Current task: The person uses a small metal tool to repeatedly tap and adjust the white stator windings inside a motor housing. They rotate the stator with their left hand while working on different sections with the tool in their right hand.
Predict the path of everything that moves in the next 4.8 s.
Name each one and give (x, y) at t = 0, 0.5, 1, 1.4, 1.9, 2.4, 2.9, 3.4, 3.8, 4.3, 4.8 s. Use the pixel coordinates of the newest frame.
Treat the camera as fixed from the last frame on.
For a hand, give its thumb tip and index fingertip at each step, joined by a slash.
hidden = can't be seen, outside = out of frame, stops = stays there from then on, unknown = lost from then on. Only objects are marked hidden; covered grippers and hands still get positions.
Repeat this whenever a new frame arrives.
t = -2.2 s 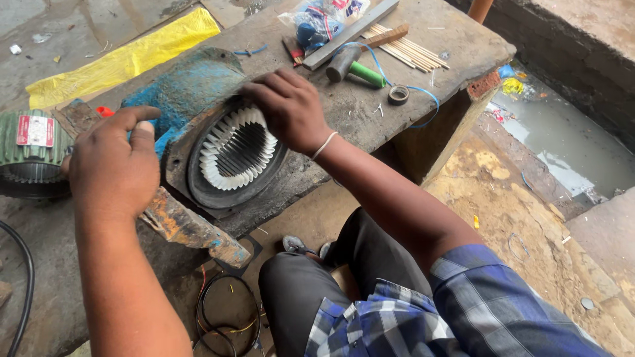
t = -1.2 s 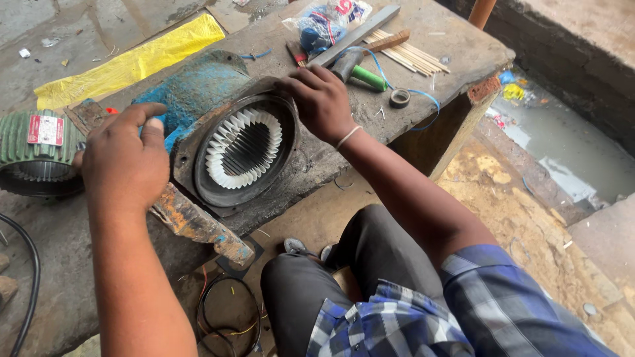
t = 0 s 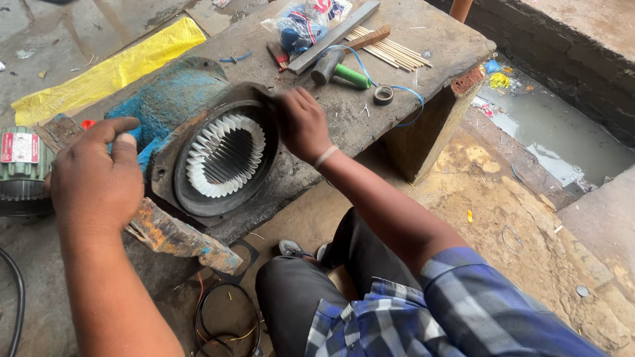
small flat metal blade tool: (266, 96) (276, 104) (267, 80) (321, 106) (343, 225) (335, 240) (328, 257) (329, 248) stops
left hand: (128, 137)/(131, 124) (130, 135)/(130, 122) (127, 138)/(128, 123) (128, 143)/(133, 131) (45, 130)/(36, 105) (327, 277)/(316, 263) (326, 263)/(322, 261) (252, 200)/(238, 182) (225, 194)/(210, 188) (224, 199)/(210, 189) (223, 198)/(216, 201)
right hand: (267, 106)/(269, 95) (274, 107)/(278, 101) (272, 97)/(280, 91) (323, 118)/(326, 112) (342, 230)/(343, 220) (337, 251)/(339, 251) (335, 266)/(341, 264) (340, 257)/(342, 251) stops

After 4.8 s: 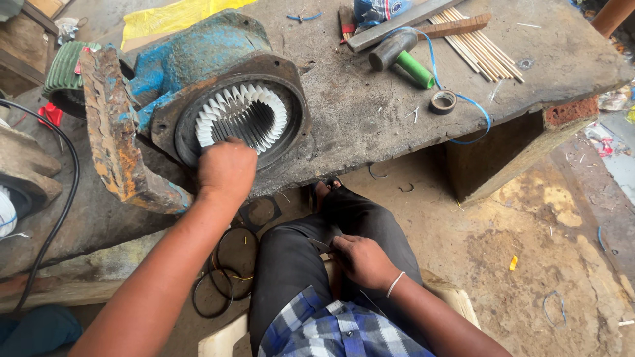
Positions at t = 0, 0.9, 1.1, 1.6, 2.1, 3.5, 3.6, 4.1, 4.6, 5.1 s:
left hand: (240, 160)/(234, 160) (271, 148)/(241, 148) (282, 140)/(256, 143) (289, 130)/(264, 129) (288, 122)/(268, 131) (282, 93)/(261, 131) (272, 91)/(265, 129) (274, 87)/(266, 119) (262, 83)/(263, 117) (253, 79)/(260, 114)

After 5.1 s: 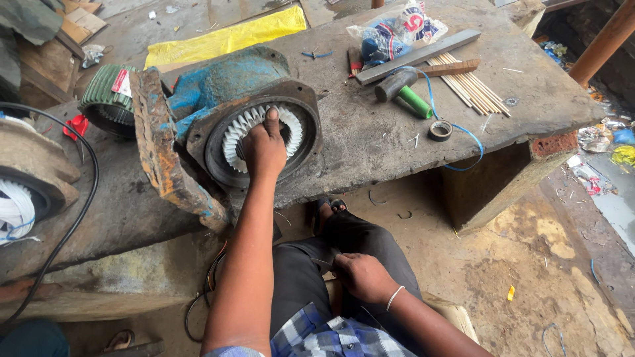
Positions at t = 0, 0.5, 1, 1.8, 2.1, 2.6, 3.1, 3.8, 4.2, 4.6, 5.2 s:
blue motor housing with stator: (225, 125) (225, 125) (225, 125) (225, 125) (225, 125) (225, 125) (225, 125) (211, 130) (219, 127) (214, 123) (215, 123)
small flat metal blade tool: (325, 262) (326, 263) (326, 262) (327, 263) (327, 264) (328, 262) (329, 261) (332, 251) (343, 237) (298, 185) hidden
left hand: (276, 101)/(277, 133) (264, 107)/(282, 123) (256, 105)/(280, 119) (239, 119)/(269, 116) (224, 120)/(262, 109) (222, 132)/(257, 109) (227, 139)/(262, 114) (144, 90)/(143, 81) (212, 118)/(214, 87) (218, 109)/(218, 76) (213, 107)/(215, 77)
right hand: (336, 275)/(339, 268) (336, 276)/(338, 269) (336, 275)/(338, 268) (336, 274)/(339, 268) (336, 274)/(340, 269) (336, 273)/(340, 267) (337, 271)/(342, 266) (342, 263)/(343, 253) (327, 243)/(332, 224) (294, 181)/(303, 152) (302, 162)/(295, 140)

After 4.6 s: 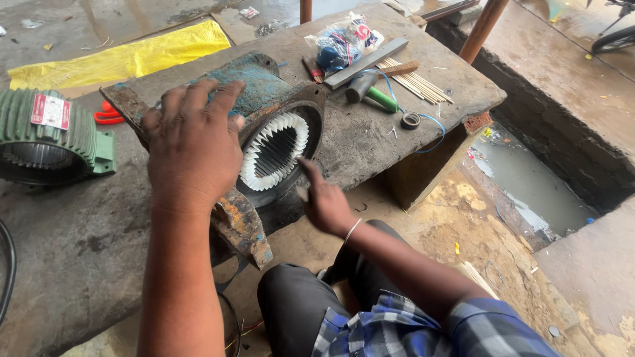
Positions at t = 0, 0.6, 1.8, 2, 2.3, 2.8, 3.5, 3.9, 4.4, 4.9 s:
small flat metal blade tool: (303, 193) hidden (291, 168) (289, 167) (298, 182) (286, 206) (300, 172) (310, 150) (307, 180) hidden
left hand: (241, 121)/(236, 85) (237, 119)/(233, 86) (243, 120)/(236, 87) (243, 119)/(236, 87) (240, 121)/(233, 88) (237, 121)/(228, 91) stops
right hand: (298, 190)/(300, 159) (311, 167)/(302, 147) (299, 178)/(293, 165) (298, 177)/(293, 165) (305, 189)/(307, 178) (280, 207)/(284, 173) (275, 157)/(266, 147) (307, 148)/(292, 128) (307, 176)/(296, 150) (299, 198)/(293, 162)

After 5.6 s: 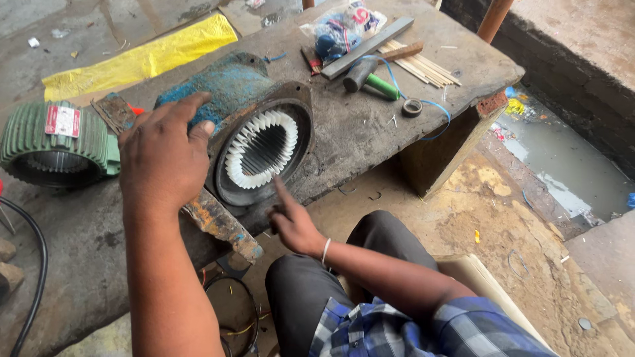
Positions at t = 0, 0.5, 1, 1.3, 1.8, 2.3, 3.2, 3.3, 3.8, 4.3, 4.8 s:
small flat metal blade tool: hidden (332, 221) (303, 207) (298, 204) (323, 171) (302, 178) (290, 191) (283, 195) (279, 188) (273, 195) (264, 200)
left hand: (212, 127)/(202, 96) (214, 127)/(205, 96) (216, 125)/(206, 96) (219, 126)/(210, 95) (221, 125)/(213, 96) stops
right hand: (271, 222)/(263, 182) (336, 234)/(319, 214) (306, 218)/(305, 205) (308, 202)/(301, 194) (330, 176)/(326, 166) (308, 178)/(308, 170) (294, 190)/(287, 179) (292, 191)/(288, 182) (291, 188)/(283, 173) (279, 198)/(274, 185) (276, 203)/(271, 192)

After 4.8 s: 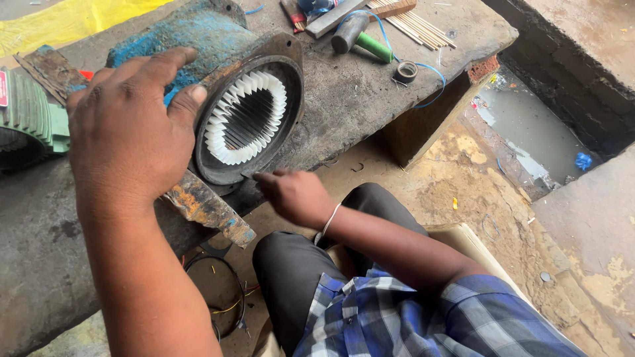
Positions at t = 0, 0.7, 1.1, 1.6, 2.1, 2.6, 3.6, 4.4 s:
blue motor housing with stator: (203, 106) (203, 106) (204, 104) (202, 108) (203, 105) (205, 102) (207, 93) (204, 86)
small flat metal blade tool: (250, 177) (273, 163) (283, 153) (295, 136) (262, 148) (257, 144) (258, 146) (377, 185)
left hand: (203, 91)/(185, 55) (207, 88)/(186, 52) (205, 91)/(187, 57) (207, 92)/(189, 55) (208, 95)/(187, 57) (205, 92)/(184, 60) (200, 99)/(179, 66) (206, 96)/(184, 57)
right hand: (264, 180)/(257, 168) (277, 172)/(270, 156) (286, 160)/(280, 146) (293, 154)/(295, 130) (265, 158)/(251, 132) (262, 154)/(248, 133) (261, 155)/(247, 134) (361, 192)/(373, 187)

